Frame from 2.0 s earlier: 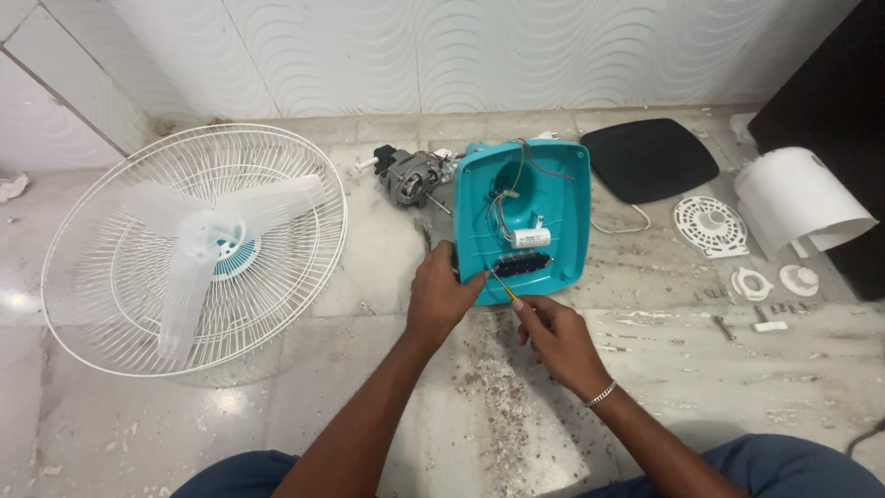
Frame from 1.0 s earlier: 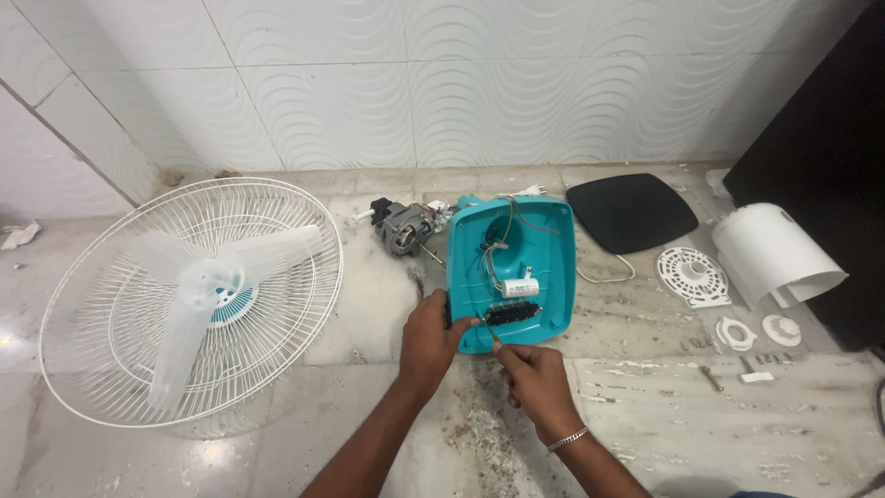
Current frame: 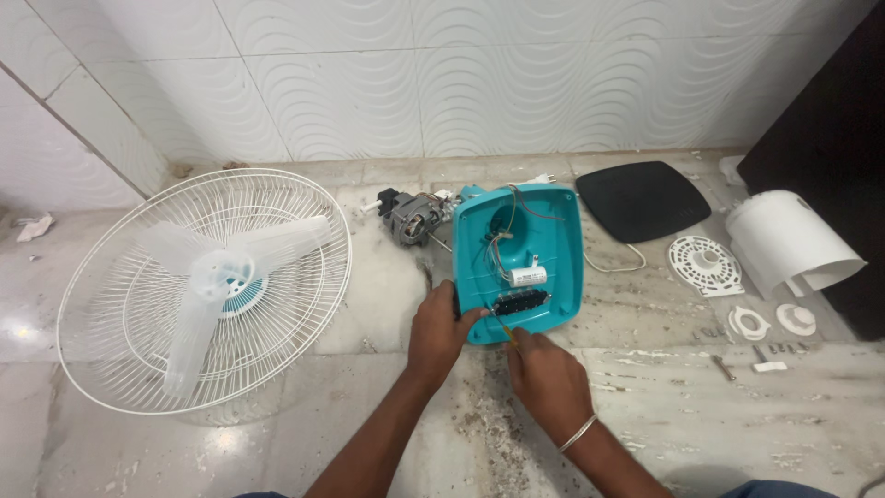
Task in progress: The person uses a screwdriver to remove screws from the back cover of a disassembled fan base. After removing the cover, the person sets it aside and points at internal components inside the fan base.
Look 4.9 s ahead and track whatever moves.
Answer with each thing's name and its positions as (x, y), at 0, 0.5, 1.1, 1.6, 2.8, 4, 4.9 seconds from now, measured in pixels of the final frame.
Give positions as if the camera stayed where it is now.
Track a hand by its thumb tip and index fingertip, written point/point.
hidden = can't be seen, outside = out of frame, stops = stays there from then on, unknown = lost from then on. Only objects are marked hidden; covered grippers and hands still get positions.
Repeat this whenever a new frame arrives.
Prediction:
right hand: (511, 350)/(518, 343) (522, 340)/(508, 357) (520, 338)/(506, 354) (519, 343)/(510, 354) (525, 339)/(513, 351) (522, 344)/(509, 359) (523, 345)/(510, 359)

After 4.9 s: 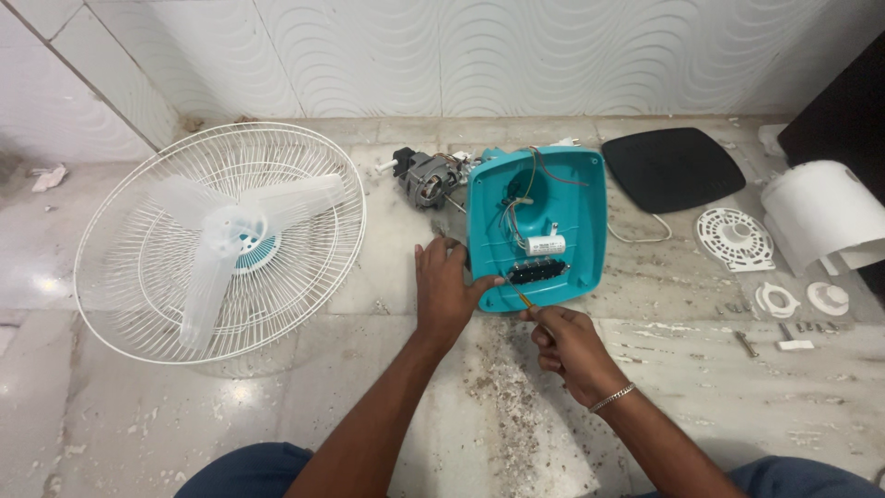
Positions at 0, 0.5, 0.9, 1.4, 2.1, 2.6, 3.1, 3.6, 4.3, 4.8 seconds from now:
yellow-handled screwdriver: (528, 303) (524, 304) (528, 298) (545, 288) (591, 267) (607, 259) (590, 264) (578, 268) (583, 261) (593, 261)
teal plastic fan base: (536, 228) (538, 228) (533, 226) (542, 229) (547, 230) (541, 219) (547, 236) (551, 253) (558, 241) (548, 226)
grey metal fan motor: (430, 180) (430, 180) (430, 180) (430, 180) (430, 180) (436, 177) (428, 185) (415, 195) stops
left hand: (503, 281)/(469, 264) (503, 281)/(471, 266) (498, 281)/(466, 266) (504, 283)/(474, 266) (481, 240)/(465, 246) (465, 212)/(473, 214) (439, 232)/(445, 236) (429, 249)/(418, 244) (497, 279)/(487, 233) (494, 270)/(480, 229)
right hand: (537, 309)/(523, 323) (527, 310)/(516, 318) (539, 312)/(536, 294) (549, 297)/(543, 305) (595, 277)/(585, 276) (611, 269)/(603, 265) (595, 273)/(593, 268) (584, 283)/(586, 278) (579, 274)/(584, 267) (596, 274)/(590, 265)

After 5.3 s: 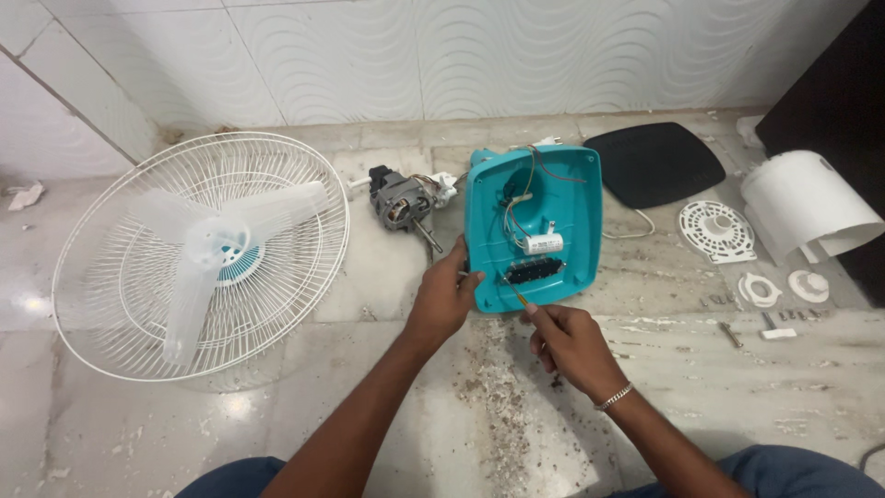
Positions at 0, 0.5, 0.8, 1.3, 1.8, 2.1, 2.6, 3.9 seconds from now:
right hand: (531, 306)/(523, 328) (528, 304)/(518, 324) (532, 306)/(520, 326) (533, 305)/(522, 327) (532, 307)/(521, 329) (533, 303)/(528, 323) (527, 304)/(534, 297) (523, 309)/(531, 308)

